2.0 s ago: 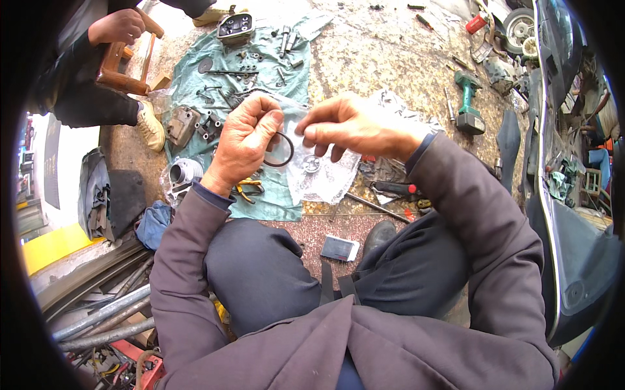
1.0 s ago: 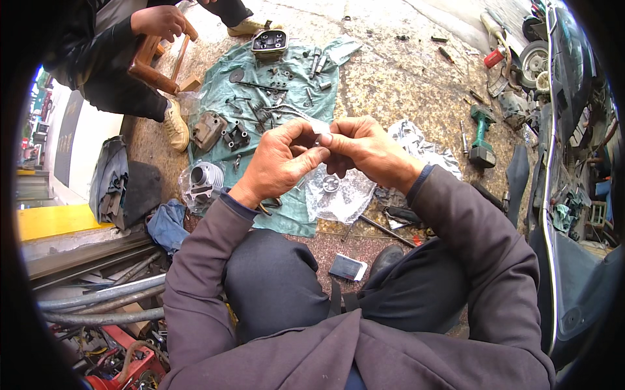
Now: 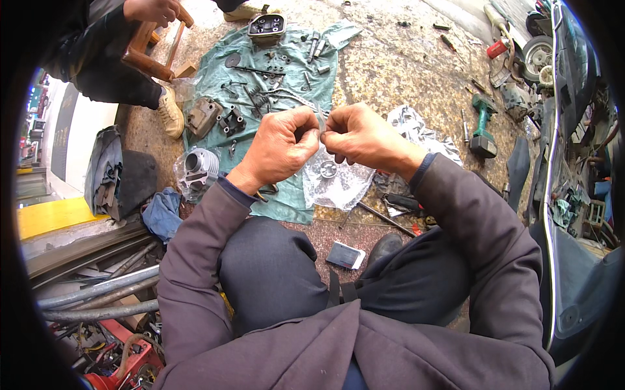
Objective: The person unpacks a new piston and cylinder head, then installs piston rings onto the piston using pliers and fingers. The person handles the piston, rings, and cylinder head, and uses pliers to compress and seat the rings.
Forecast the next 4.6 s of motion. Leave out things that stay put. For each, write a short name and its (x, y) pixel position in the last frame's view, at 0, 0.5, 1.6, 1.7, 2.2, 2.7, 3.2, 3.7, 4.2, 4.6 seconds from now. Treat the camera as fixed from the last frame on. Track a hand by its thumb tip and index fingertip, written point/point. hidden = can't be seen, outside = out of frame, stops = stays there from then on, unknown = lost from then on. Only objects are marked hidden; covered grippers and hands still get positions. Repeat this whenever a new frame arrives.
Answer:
set of black piston rings: hidden hidden (313, 134) (313, 133) (310, 142) (361, 144) (351, 152) stops
silver piston: (328, 170) (328, 170) (328, 170) (328, 170) (328, 170) (328, 170) (328, 170) (329, 169) (313, 157) (306, 141)
left hand: (313, 132)/(312, 137) (309, 129)/(301, 132) (289, 117)/(283, 126) (291, 116)/(285, 126) (301, 116)/(295, 126) (274, 198)/(270, 198) (272, 193)/(267, 189) (328, 178)/(334, 160) (303, 144)/(324, 154) (302, 123)/(315, 134)
right hand: (326, 139)/(329, 145) (332, 132)/(335, 131) (344, 115)/(352, 118) (343, 115)/(352, 116) (328, 134)/(322, 132) (360, 139)/(362, 144) (356, 163)/(356, 159) (355, 186)/(352, 178) (353, 177)/(351, 175) (361, 154)/(361, 152)

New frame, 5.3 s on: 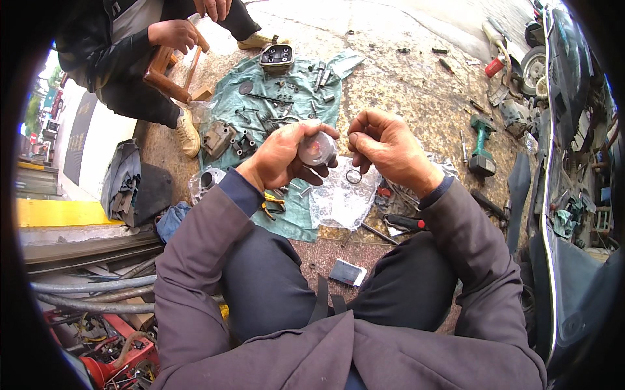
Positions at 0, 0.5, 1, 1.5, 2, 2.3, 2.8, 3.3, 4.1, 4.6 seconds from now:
silver piston: (316, 149) (312, 156) (338, 176) (340, 165) (248, 144) (235, 135) (216, 139) (231, 111) (284, 100) (282, 100)
yellow-handled needle-nose pliers: (264, 198) (264, 198) (264, 198) (264, 198) (264, 198) (264, 198) (278, 182) (307, 152) (337, 125) (335, 125)
left hand: (312, 123)/(335, 137) (310, 127)/(330, 140) (346, 143)/(361, 141) (351, 140)/(355, 138) (244, 117)/(253, 115) (228, 115)/(236, 113) (218, 122)/(222, 117) (229, 88)/(233, 84) (279, 76)/(285, 66) (278, 77)/(284, 69)
right hand: (353, 137)/(349, 140) (348, 142)/(344, 144) (357, 145)/(352, 138) (361, 135)/(353, 133) (297, 141)/(294, 142) (276, 208)/(277, 206) (268, 206)/(270, 203) (317, 160)/(320, 153) (368, 151)/(325, 131) (369, 149)/(323, 127)

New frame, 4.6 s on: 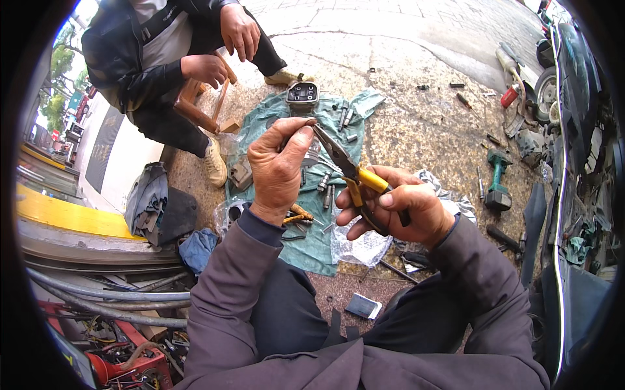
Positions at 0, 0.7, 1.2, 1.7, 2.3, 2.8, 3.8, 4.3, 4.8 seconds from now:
silver piston: (310, 153) (311, 154) (311, 154) (288, 152) (293, 154) (288, 151) (291, 144) (296, 143) (297, 143)
yellow-handled needle-nose pliers: (356, 176) (358, 176) (361, 176) (353, 190) (350, 193) (351, 195) (350, 191) (352, 189) (355, 187)
left hand: (306, 130)/(311, 123) (312, 131)/(313, 127) (305, 130)/(308, 123) (266, 117)/(289, 124) (287, 127)/(297, 125) (293, 166)/(304, 127) (301, 155)/(303, 122) stops
right hand: (386, 202)/(346, 180) (374, 201)/(352, 183) (373, 197)/(362, 187) (373, 208)/(357, 200) (374, 207)/(354, 201) (376, 205)/(360, 205) (368, 205)/(357, 206) (371, 202)/(361, 204) (379, 192)/(360, 199)

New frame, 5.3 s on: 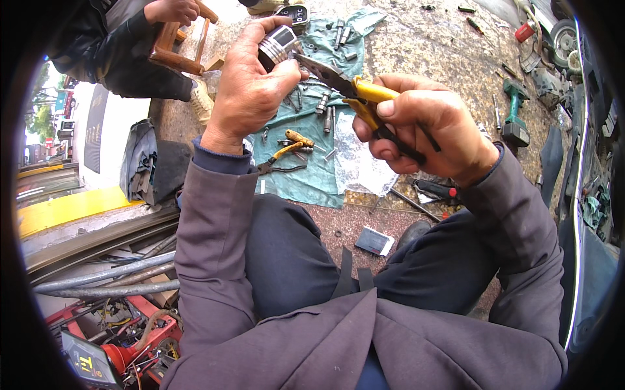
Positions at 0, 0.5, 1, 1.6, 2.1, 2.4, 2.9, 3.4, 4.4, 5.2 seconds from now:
silver piston: (279, 47) (284, 52) (287, 60) (289, 54) (293, 58) (299, 70) (255, 55) (268, 55) (288, 62) (264, 57)
yellow-handled needle-nose pliers: (353, 91) (355, 95) (355, 103) (353, 98) (359, 102) (354, 101) (346, 100) (346, 101) (354, 102) (359, 130)
left hand: (289, 61)/(294, 25) (299, 65)/(293, 32) (295, 73)/(292, 38) (291, 72)/(288, 23) (295, 78)/(295, 30) (296, 86)/(298, 43) (282, 74)/(260, 32) (293, 78)/(269, 35) (297, 83)/(290, 43) (273, 71)/(272, 28)
right hand: (381, 106)/(371, 109) (375, 130)/(372, 127) (380, 136)/(381, 120) (381, 137)/(378, 125) (392, 136)/(392, 114) (390, 130)/(386, 111) (375, 136)/(361, 127) (375, 129)/(355, 127) (378, 132)/(382, 121) (385, 144)/(387, 134)

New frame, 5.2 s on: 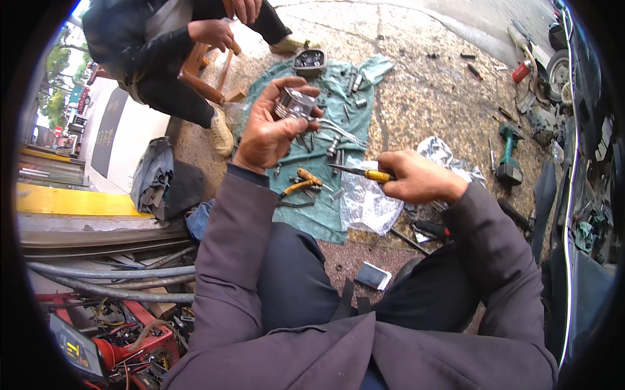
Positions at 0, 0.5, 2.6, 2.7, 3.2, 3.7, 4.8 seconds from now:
set of black piston rings: hidden (384, 180) (356, 126) (356, 127) (352, 123) (340, 117) (349, 133)
silver piston: (295, 105) (300, 169) (323, 123) (323, 123) (319, 122) (310, 117) (318, 120)
yellow-handled needle-nose pliers: (366, 174) (407, 216) stops
single thin piston ring: hidden hidden hidden hidden hidden (373, 103) (359, 119)
left hand: (302, 119)/(303, 80) (314, 176)/(307, 169) (331, 127)/(346, 119) (331, 128)/(346, 119) (332, 133)/(345, 119) (322, 126)/(336, 111) (330, 128)/(345, 112)
right hand: (388, 186)/(389, 178) (415, 223)/(417, 216) (368, 129)/(365, 128) (368, 130)/(364, 130) (373, 118)/(373, 124) (385, 101)/(381, 107) (369, 117)/(367, 119)

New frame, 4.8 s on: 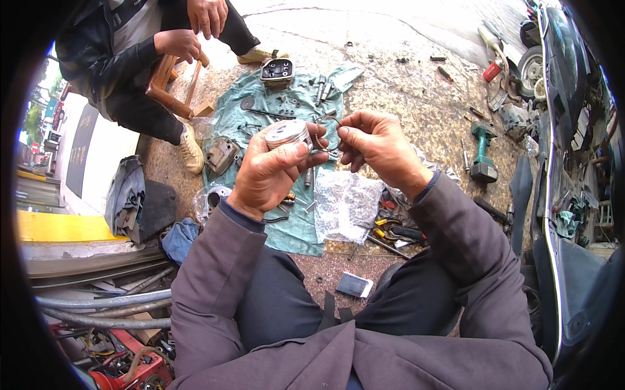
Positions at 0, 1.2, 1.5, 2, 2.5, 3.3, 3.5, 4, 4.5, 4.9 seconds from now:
set of black piston rings: (320, 149) (331, 154) (333, 162) (335, 164) (337, 177) (334, 169) (332, 165) (324, 166) hidden hidden
silver piston: (288, 137) (308, 144) (309, 150) (314, 149) (313, 159) (313, 152) (309, 150) (306, 145) (310, 146) (321, 147)
single thin piston ring: (330, 133) (329, 134) (324, 139) (320, 137) (319, 148) (318, 143) (315, 141) (311, 137) (315, 139) (327, 142)
left hand: (300, 146)/(316, 127) (314, 160)/(318, 130) (302, 141)/(320, 131) (300, 145)/(320, 133) (293, 145)/(326, 143) (294, 126)/(321, 126) (288, 123)/(314, 130) (284, 122)/(308, 127) (290, 124)/(309, 134) (313, 135)/(325, 136)
right hand: (340, 129)/(338, 132) (338, 126)/(335, 128) (333, 132)/(332, 129) (330, 132)/(328, 130) (325, 137)/(322, 137) (326, 135)/(321, 140) (326, 138)/(321, 139) (320, 157)/(313, 141) (320, 164)/(312, 133) (324, 171)/(315, 126)

